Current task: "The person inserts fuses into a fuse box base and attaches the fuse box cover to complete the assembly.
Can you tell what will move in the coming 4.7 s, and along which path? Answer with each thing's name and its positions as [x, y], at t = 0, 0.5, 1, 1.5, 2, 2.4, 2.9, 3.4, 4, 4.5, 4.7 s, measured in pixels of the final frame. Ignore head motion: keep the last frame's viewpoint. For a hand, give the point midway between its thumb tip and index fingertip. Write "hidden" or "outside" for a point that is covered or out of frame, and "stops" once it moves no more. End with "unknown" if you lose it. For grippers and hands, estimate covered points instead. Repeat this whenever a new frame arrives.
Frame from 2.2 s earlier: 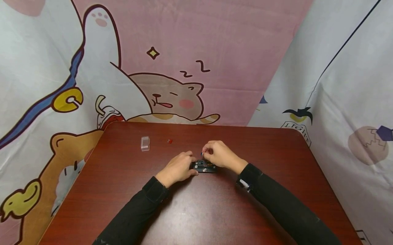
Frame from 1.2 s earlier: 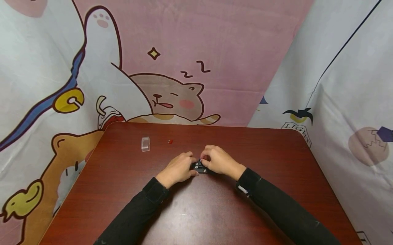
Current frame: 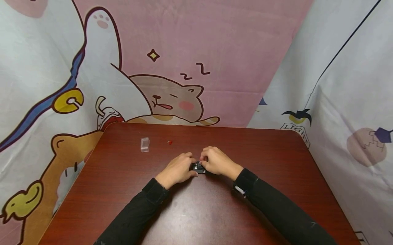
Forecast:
left hand: [196, 171] [196, 171] [196, 172] [197, 171] [197, 171] [197, 171] [197, 171] [196, 170] [175, 153] [169, 144] [169, 144]
right hand: [200, 164] [200, 164] [199, 163] [201, 157] [207, 161] [209, 171] stops

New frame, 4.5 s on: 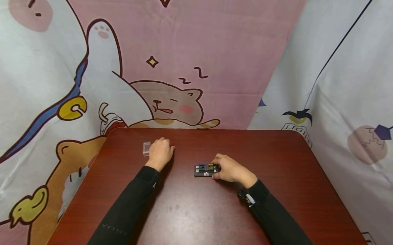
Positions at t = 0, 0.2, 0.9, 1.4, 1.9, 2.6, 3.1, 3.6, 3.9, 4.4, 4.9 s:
small red blade fuse: hidden hidden hidden hidden hidden hidden hidden [176, 146] [181, 144] [196, 151] [203, 157]
left hand: [170, 147] [170, 147] [170, 146] [168, 145] [171, 146] [169, 147] [169, 146] [173, 146] [178, 146] [194, 153] [200, 159]

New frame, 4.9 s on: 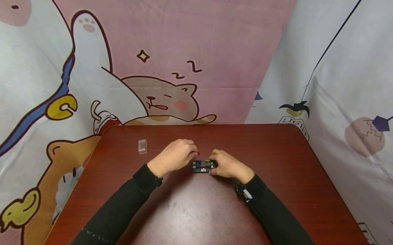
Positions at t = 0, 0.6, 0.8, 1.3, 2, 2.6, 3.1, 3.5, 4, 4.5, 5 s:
small red blade fuse: [198, 154] [200, 162] [200, 162] hidden hidden hidden hidden hidden hidden hidden hidden
left hand: [196, 156] [197, 165] [198, 167] [197, 167] [197, 166] [197, 166] [198, 168] [196, 168] [193, 168] [196, 166] [198, 166]

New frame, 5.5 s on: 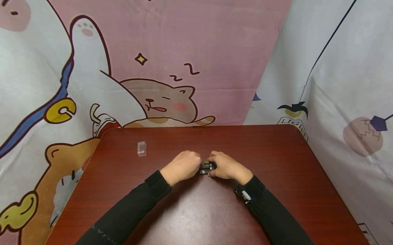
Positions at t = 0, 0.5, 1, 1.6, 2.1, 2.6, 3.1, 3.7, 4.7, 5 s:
clear plastic fuse box cover: [142, 148] [142, 148] [142, 148] [142, 148] [142, 148] [142, 148] [144, 146] [144, 146] [161, 145] [171, 146]
left hand: [197, 168] [197, 168] [196, 169] [179, 156] [152, 146] [140, 146] [141, 149] [140, 150] [157, 146] [167, 148]

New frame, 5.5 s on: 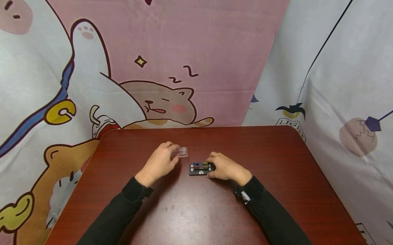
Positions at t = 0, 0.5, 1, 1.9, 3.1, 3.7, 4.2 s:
clear plastic fuse box cover: [181, 152] [192, 158] [197, 159] [200, 160] [201, 164] stops
left hand: [177, 153] [189, 159] [194, 160] [197, 161] [196, 165] stops
right hand: [205, 172] [205, 171] [203, 161] [203, 162] [203, 165] stops

